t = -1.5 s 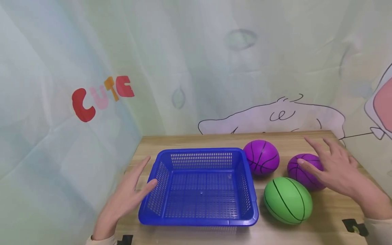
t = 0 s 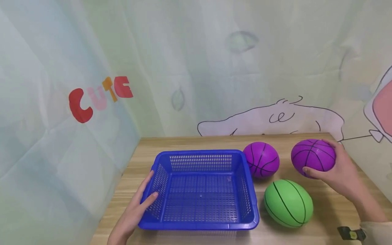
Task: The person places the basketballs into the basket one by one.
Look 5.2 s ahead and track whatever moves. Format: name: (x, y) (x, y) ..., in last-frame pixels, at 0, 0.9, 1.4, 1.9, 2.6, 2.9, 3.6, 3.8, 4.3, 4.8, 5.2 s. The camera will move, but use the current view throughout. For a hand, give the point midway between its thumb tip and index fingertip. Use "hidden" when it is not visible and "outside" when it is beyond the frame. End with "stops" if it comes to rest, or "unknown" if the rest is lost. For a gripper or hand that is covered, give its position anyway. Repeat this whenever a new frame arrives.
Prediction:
purple basketball: (313, 158) (266, 144) (235, 167) (225, 191) (224, 198) stops
right hand: (303, 154) (259, 140) (226, 164) (214, 189) (215, 195) (217, 188) (251, 158) (266, 155) (281, 169) (277, 184) (278, 191)

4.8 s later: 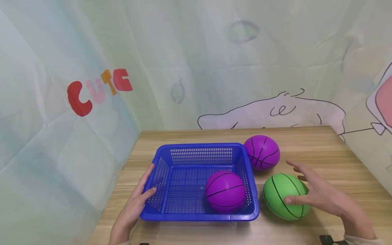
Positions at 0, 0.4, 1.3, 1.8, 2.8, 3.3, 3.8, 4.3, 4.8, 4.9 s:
green basketball: (287, 197) (287, 198) (292, 193) (296, 190) (301, 161) (291, 145) (272, 137) (244, 138) (224, 136) (221, 137)
right hand: (277, 178) (278, 184) (284, 182) (288, 178) (295, 153) (286, 138) (267, 130) (237, 131) (217, 131) (214, 131)

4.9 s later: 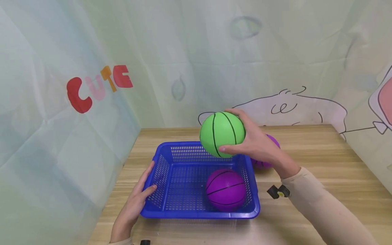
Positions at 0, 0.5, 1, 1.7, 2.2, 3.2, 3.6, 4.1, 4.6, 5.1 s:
green basketball: (222, 135) (206, 134) (193, 138) (183, 151) (182, 162) (179, 173) (191, 172) stops
right hand: (215, 129) (201, 128) (188, 133) (174, 144) (173, 154) (174, 155) (176, 151) (182, 138) (191, 128) (210, 116)

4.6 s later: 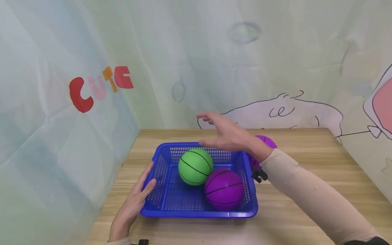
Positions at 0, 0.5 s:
right hand: (191, 129) (210, 117)

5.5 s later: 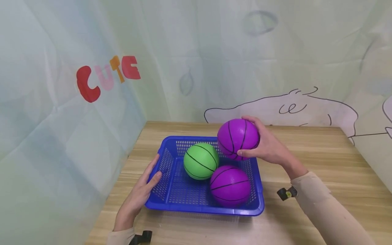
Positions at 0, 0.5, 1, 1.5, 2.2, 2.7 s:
right hand: (232, 134) (229, 139) (228, 141) (229, 141) (232, 140) (240, 133)

